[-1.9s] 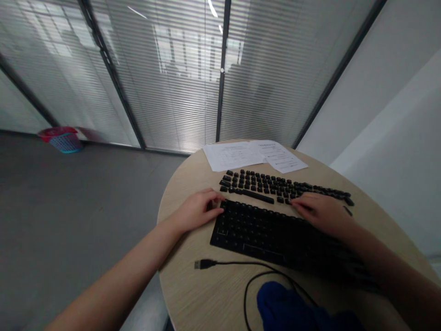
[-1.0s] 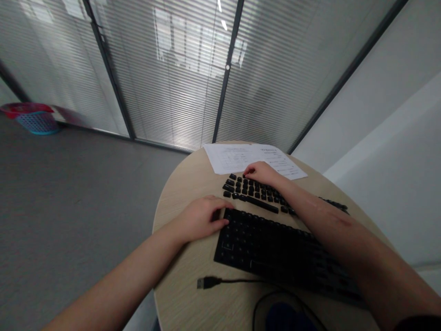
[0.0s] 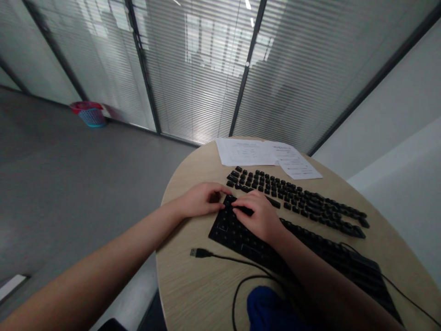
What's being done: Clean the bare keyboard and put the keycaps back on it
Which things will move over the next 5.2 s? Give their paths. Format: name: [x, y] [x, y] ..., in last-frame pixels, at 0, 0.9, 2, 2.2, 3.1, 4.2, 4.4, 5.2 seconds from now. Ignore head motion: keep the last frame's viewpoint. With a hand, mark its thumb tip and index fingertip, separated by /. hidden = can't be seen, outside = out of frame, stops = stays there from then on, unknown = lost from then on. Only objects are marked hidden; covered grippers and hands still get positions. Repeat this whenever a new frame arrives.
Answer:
small black keycap: hidden hidden hidden [255, 168] [263, 165] [242, 208] stops
left hand: [223, 207]/[231, 197] [224, 207]/[231, 197] [255, 166]/[254, 163] [258, 166]/[258, 161] [261, 168]/[260, 166] [245, 209]/[244, 211] [245, 209]/[244, 212] [245, 210]/[241, 214]
right hand: [235, 209]/[230, 208] [235, 208]/[232, 211] [336, 232]/[326, 229] [335, 230]/[324, 228] [340, 227]/[331, 225] [333, 227]/[324, 228] [331, 228]/[323, 227] [316, 235]/[307, 232]

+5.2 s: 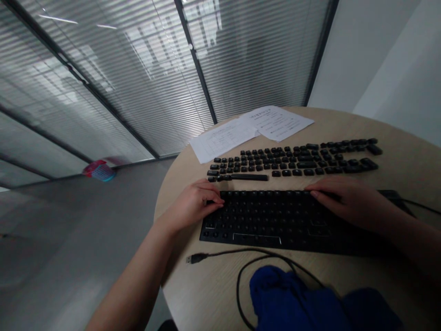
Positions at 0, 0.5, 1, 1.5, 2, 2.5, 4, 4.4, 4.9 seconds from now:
small black keycap: hidden hidden hidden hidden [242, 153] [237, 151] [230, 204] stops
left hand: [224, 203]/[223, 209] [223, 204]/[223, 207] [221, 204]/[223, 208] [220, 203]/[222, 207] [220, 205]/[222, 209] [216, 199]/[220, 202] [217, 193]/[223, 193] stops
right hand: [313, 194]/[306, 193] [314, 194]/[306, 193] [314, 194]/[306, 194] [267, 155]/[264, 156] [245, 152]/[244, 153] [239, 154]/[238, 153] [232, 206]/[232, 208] stops

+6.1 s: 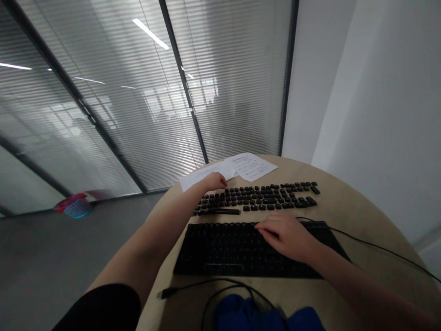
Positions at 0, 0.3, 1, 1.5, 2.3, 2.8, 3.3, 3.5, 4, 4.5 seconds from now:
small black keycap: [227, 189] [227, 189] [231, 189] [215, 209] [214, 234] [213, 236] [213, 237] hidden hidden hidden
left hand: [228, 187]/[228, 182] [228, 188]/[228, 185] [233, 189]/[233, 185] [214, 211]/[216, 208] [214, 237]/[216, 238] [213, 236]/[213, 241] [210, 235]/[212, 241] [210, 228]/[213, 232] [204, 214]/[208, 216] [204, 213]/[208, 216]
right hand: [262, 229]/[256, 232] [262, 226]/[256, 229] [265, 226]/[258, 228] [265, 226]/[259, 228] [268, 229]/[261, 230] [268, 229]/[261, 230] [267, 229]/[261, 229] [261, 224]/[257, 224] [235, 187]/[235, 187] [234, 190]/[234, 189]

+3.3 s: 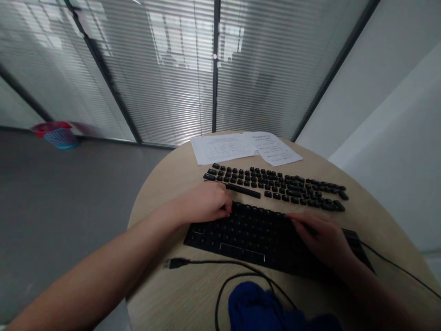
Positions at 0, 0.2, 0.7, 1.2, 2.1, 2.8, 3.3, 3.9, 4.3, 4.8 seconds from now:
small black keycap: hidden hidden [251, 168] [251, 168] [236, 213] [235, 212] [234, 212] hidden hidden hidden
left hand: [227, 211]/[228, 218] [230, 204]/[231, 209] [224, 186]/[228, 190] [224, 186]/[227, 190] [225, 187]/[227, 190] [226, 188]/[228, 190] [227, 189]/[227, 191] [235, 180]/[234, 182] [257, 166]/[256, 161] [257, 169]/[256, 164]
right hand: [295, 222]/[287, 220] [291, 215]/[283, 213] [255, 165]/[254, 165] [251, 168]/[250, 167] [238, 213]/[235, 214] [239, 216]/[234, 219] [238, 217]/[235, 219] [323, 159]/[312, 161] [359, 140]/[344, 142] [362, 141]/[348, 142]

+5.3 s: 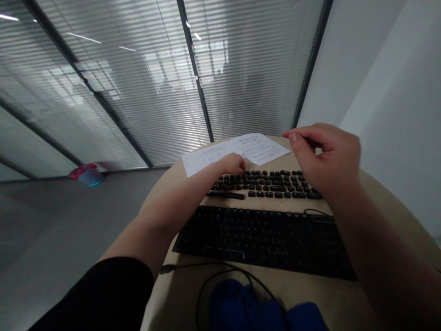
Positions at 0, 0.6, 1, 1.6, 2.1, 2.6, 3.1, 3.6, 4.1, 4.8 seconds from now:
small black keycap: [243, 171] [222, 212] [219, 222] [220, 219] [222, 219] [221, 220] hidden hidden hidden hidden
small black keycap: hidden [247, 173] [247, 173] [247, 173] [247, 173] [247, 173] [247, 173] [249, 172] [239, 178] [232, 221]
left hand: [246, 173]/[246, 167] [225, 205]/[229, 206] [224, 221]/[228, 222] [224, 221]/[228, 223] [226, 220]/[227, 224] [226, 219]/[227, 222] [225, 220]/[225, 224] [213, 206]/[217, 210] [212, 202]/[215, 205] [211, 200]/[213, 203]
right hand: [291, 136]/[282, 142] [280, 149]/[266, 157] [268, 198]/[260, 200] [283, 220]/[272, 217] [280, 220]/[270, 218] [273, 216]/[268, 217] [256, 171]/[254, 171] [251, 172]/[249, 173] [242, 182]/[240, 180] [234, 223]/[230, 224]

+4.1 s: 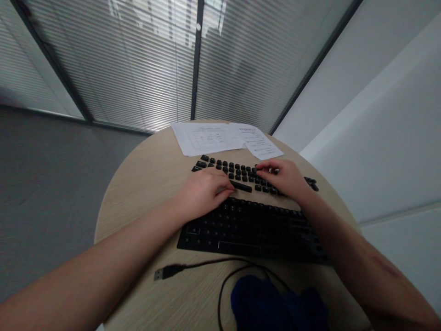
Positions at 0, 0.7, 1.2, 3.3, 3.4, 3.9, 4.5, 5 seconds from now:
small black keycap: [256, 169] [246, 213] [245, 212] hidden hidden hidden hidden hidden
small black keycap: hidden [259, 165] [259, 165] [259, 165] [260, 163] [262, 161] [279, 185] [265, 213]
right hand: [257, 174]/[254, 171] [248, 215]/[243, 216] [248, 213]/[246, 217] [319, 195]/[309, 194] [319, 195]/[309, 193] [317, 194]/[307, 192] [324, 195]/[315, 194] [312, 199]/[304, 198]

